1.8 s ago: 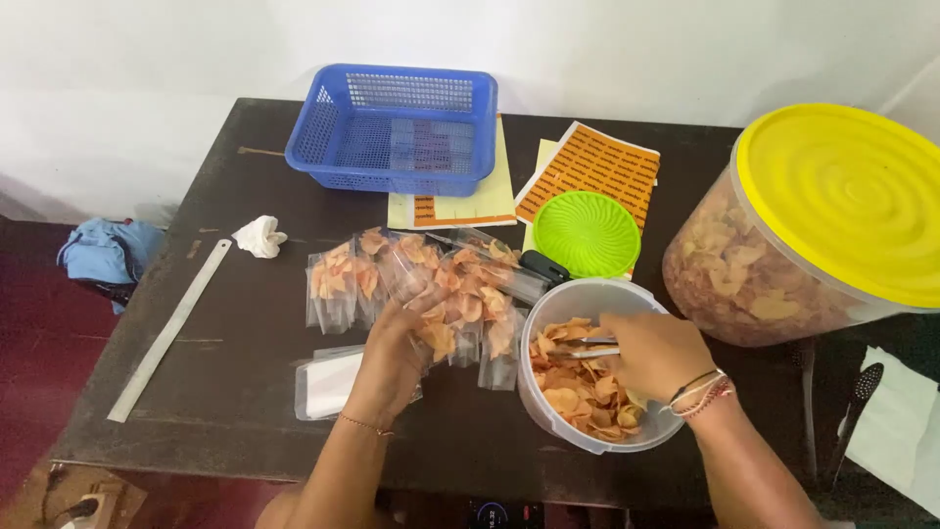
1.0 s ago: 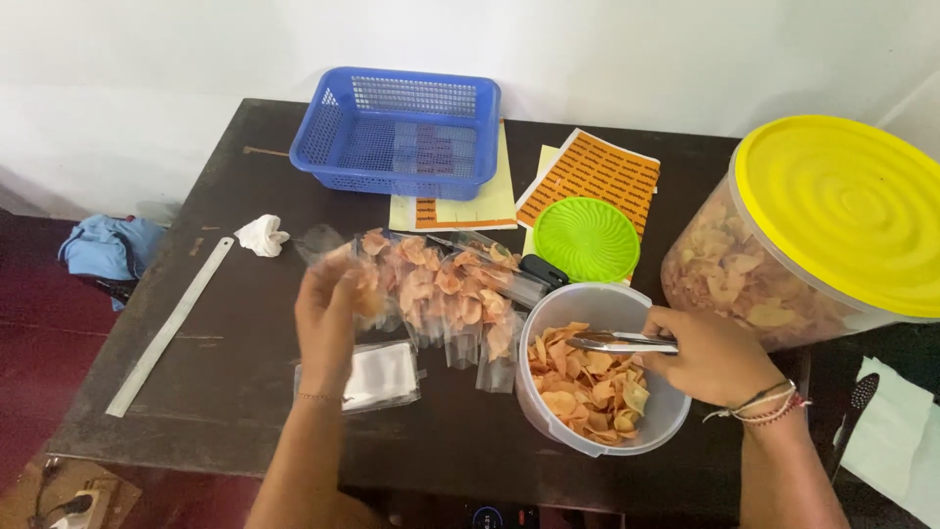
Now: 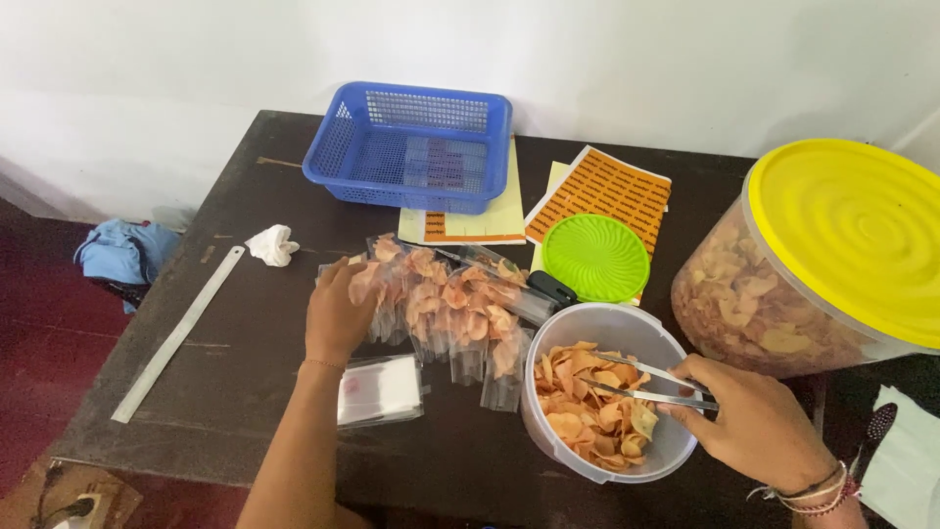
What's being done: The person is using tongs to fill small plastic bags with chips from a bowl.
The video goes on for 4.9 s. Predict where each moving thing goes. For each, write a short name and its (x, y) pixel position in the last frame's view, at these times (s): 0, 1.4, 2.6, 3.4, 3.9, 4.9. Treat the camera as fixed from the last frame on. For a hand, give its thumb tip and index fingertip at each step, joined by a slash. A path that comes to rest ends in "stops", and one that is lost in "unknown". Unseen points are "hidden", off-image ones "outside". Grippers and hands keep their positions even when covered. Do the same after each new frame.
metal tongs: (654, 385) (617, 389) (665, 392) (669, 382) stops
small clear plastic bag: hidden hidden (361, 391) (377, 390) (366, 392) (391, 331)
left hand: (375, 286)/(364, 267) (388, 323)/(376, 318) (383, 408)/(379, 385) (358, 381)/(366, 403) (373, 384)/(383, 391) (395, 345)/(382, 327)
right hand: (670, 413)/(678, 385) (624, 406)/(619, 376) (656, 407)/(678, 395) (684, 406)/(694, 384) (688, 402)/(693, 381) (678, 402)/(686, 383)

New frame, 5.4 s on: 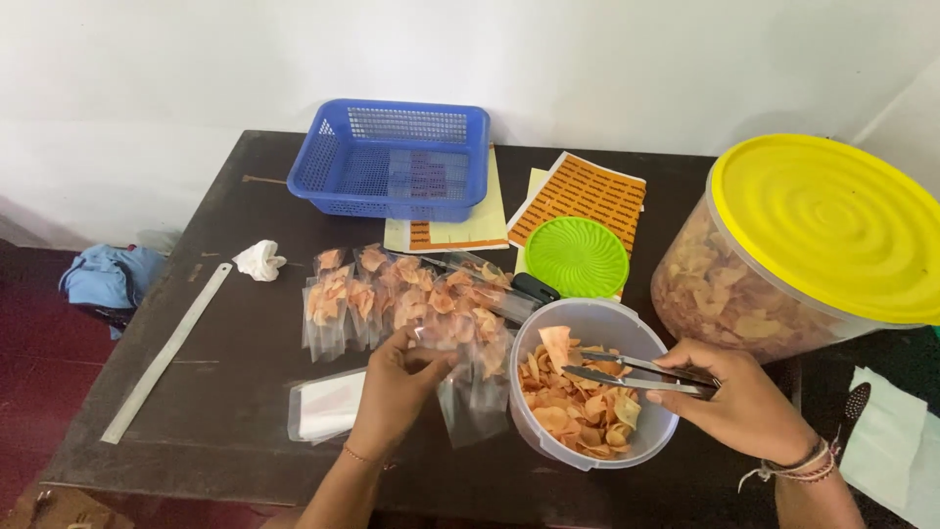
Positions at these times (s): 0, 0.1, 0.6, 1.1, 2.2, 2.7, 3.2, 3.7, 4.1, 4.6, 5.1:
metal tongs: (643, 375) (643, 374) (652, 368) (651, 352) (642, 356) (640, 370) (640, 376) (639, 377) (634, 383) (632, 392) (625, 407)
small clear plastic bag: (458, 385) (460, 384) (477, 377) (450, 341) (463, 356) (463, 354) (476, 360) (485, 358) (490, 362) (493, 368) (492, 374)
large flat orange chip: (555, 344) (556, 344) (568, 339) (580, 319) (570, 325) (564, 343) (562, 355) (561, 358) (555, 364) (551, 379) (545, 398)
left hand: (456, 355)/(440, 344) (448, 348)/(424, 325) (440, 371)/(462, 340) (447, 346)/(450, 356) (474, 358)/(480, 368) (480, 370)/(461, 356) (494, 378)/(463, 376) (482, 370)/(475, 374) (490, 378)/(471, 379) (487, 378)/(470, 384) (484, 382)/(488, 385)
right hand: (652, 395)/(655, 374) (651, 393)/(654, 374) (663, 388)/(664, 367) (666, 374)/(668, 355) (654, 375)/(653, 361) (652, 387)/(649, 370) (654, 394)/(649, 375) (653, 394)/(648, 381) (649, 398)/(645, 386) (647, 406)/(645, 395) (642, 418)/(643, 406)

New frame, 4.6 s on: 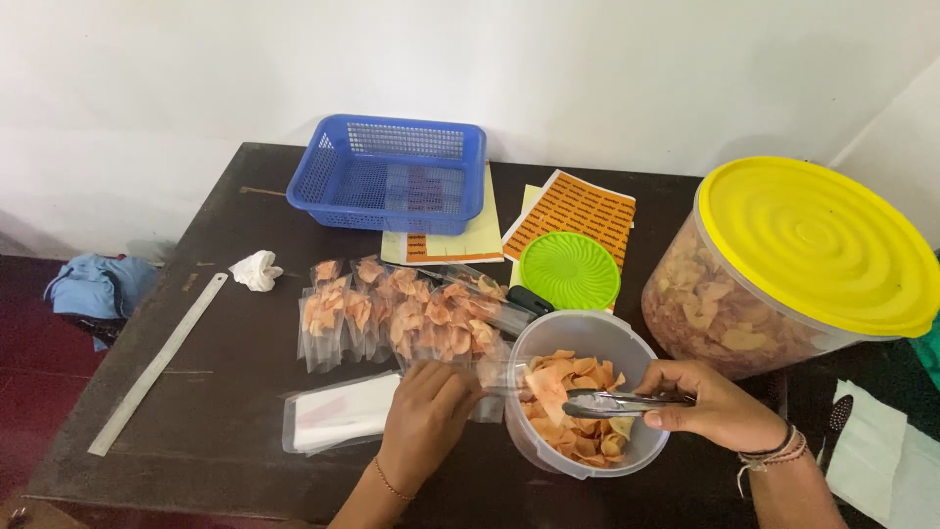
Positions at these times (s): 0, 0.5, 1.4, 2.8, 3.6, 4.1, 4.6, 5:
metal tongs: (627, 404) (620, 419) (614, 424) (602, 416) (570, 432) (641, 381) (565, 365) (602, 358)
small clear plastic bag: (492, 379) (491, 385) (489, 380) (507, 412) (529, 433) (418, 352) (410, 382) (431, 362)
large flat orange chip: (548, 391) (541, 410) (535, 416) (513, 413) hidden hidden (419, 388) (440, 378)
left hand: (486, 389)/(470, 394) (483, 393)/(488, 396) (503, 415)/(502, 412) (506, 419)/(513, 377) (533, 452)/(543, 404) (431, 355)/(437, 354) (417, 352)/(407, 323) (451, 351)/(454, 340)
right hand: (642, 417)/(639, 407) (637, 430)/(637, 417) (629, 435)/(632, 424) (623, 440)/(625, 421) (582, 452)/(595, 437) (653, 406)/(661, 381) (601, 359)/(566, 348) (624, 368)/(619, 356)

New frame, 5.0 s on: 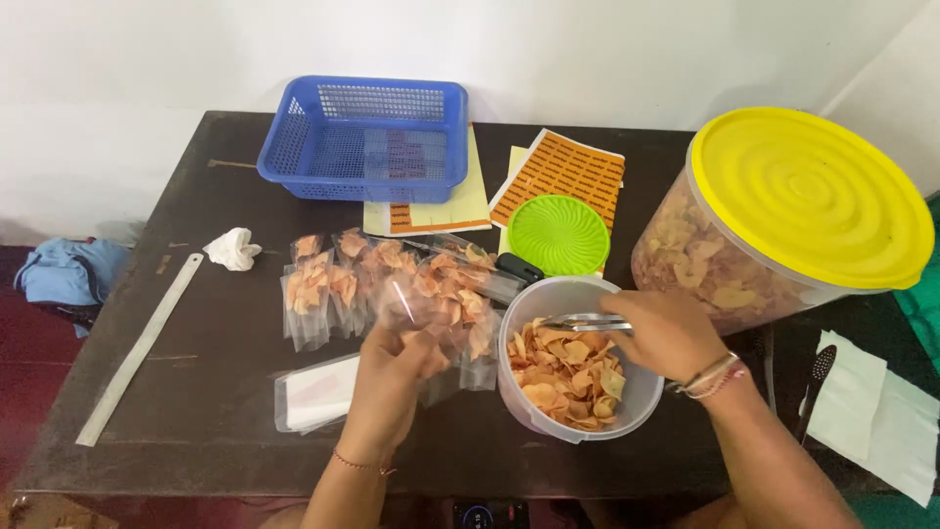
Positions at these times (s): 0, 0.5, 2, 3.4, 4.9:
metal tongs: (592, 322) (645, 327) (562, 373) (559, 377) (548, 332)
small clear plastic bag: (417, 336) (467, 350) (489, 369) (500, 373) (421, 324)
round pale chip: hidden (553, 317) (480, 362) hidden (417, 318)
left hand: (438, 325)/(439, 313) (476, 366)/(470, 342) (488, 380)/(495, 341) (494, 369)/(490, 351) (430, 324)/(442, 312)
right hand: (613, 330)/(608, 319) (655, 348)/(659, 327) (597, 398)/(592, 368) (600, 401)/(595, 379) (582, 335)/(560, 324)

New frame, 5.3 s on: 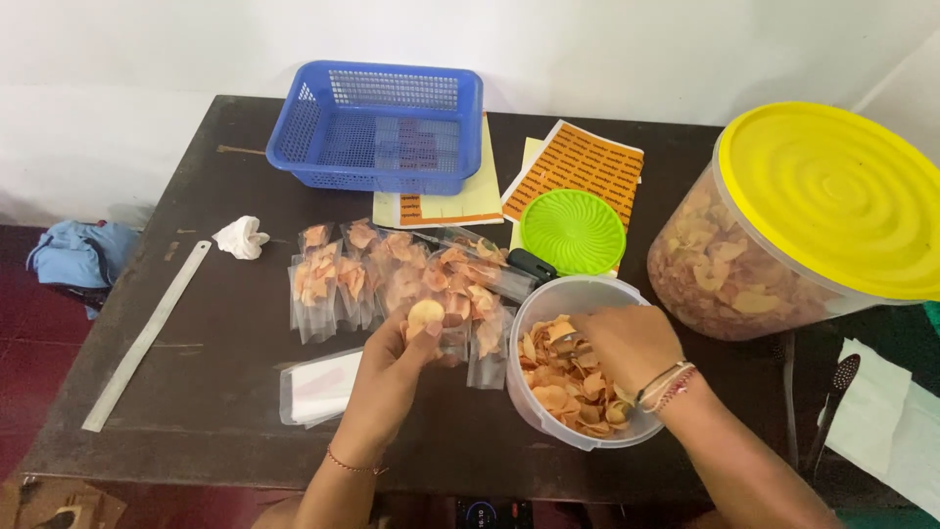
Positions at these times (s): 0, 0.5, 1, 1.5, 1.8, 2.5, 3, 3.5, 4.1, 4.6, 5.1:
metal tongs: (570, 344) (567, 330) hidden hidden hidden (566, 325) (674, 313) (675, 307) (646, 316) (614, 325) (593, 329)
small clear plastic bag: (430, 322) (431, 324) (431, 322) (431, 323) (424, 322) (419, 321) (473, 350) (502, 360) stops
round pale chip: (426, 316) (427, 318) (427, 317) (428, 317) (418, 316) (413, 316) (475, 348) (499, 363) hidden hidden hidden
small curled orange chip: hidden hidden hidden hidden hidden hidden (591, 323) (571, 319) (538, 340) (528, 354) (496, 365)
left hand: (438, 323)/(451, 308) (439, 325)/(450, 308) (438, 322)/(452, 313) (438, 325)/(451, 313) (430, 322)/(443, 307) (425, 325)/(441, 312) (494, 370)/(486, 345) (499, 387)/(494, 363) (487, 372)/(485, 342) (488, 378)/(490, 346) (486, 380)/(491, 349)
right hand: (603, 339)/(576, 324) (605, 328)/(580, 312) (587, 331)/(553, 317) (581, 332)/(550, 320) (563, 333)/(550, 332) (597, 321)/(570, 314) (688, 329)/(695, 310) (693, 331)/(700, 308) (660, 334)/(652, 314) (627, 336)/(649, 333) (626, 337)/(638, 321)

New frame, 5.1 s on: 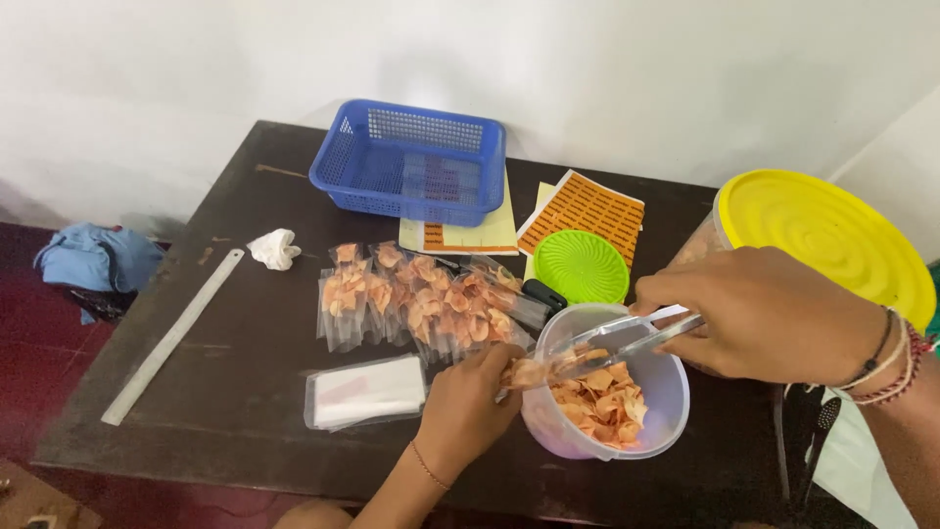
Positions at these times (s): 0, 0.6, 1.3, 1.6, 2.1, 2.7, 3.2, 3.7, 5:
metal tongs: (624, 339) (588, 345) (685, 372) (688, 381) (673, 387) (670, 383) (664, 386) (654, 384) (588, 354)
small clear plastic bag: (532, 370) (521, 373) (416, 279) (400, 264) (442, 242) (438, 263) stops
left hand: (514, 389)/(521, 360) (529, 397)/(526, 364) (421, 286)/(418, 271) (405, 275)/(396, 252) (423, 246)/(431, 237) (429, 283)/(429, 260) (396, 381)/(386, 359) (372, 415)/(376, 370) (370, 409)/(374, 380)
right hand: (654, 346)/(664, 334) (612, 355)/(613, 338) (692, 389)/(693, 375) (695, 401)/(697, 384) (685, 406)/(689, 393) (680, 403)/(689, 388) (675, 403)/(682, 387) (668, 405)/(673, 380) (614, 365)/(600, 348)

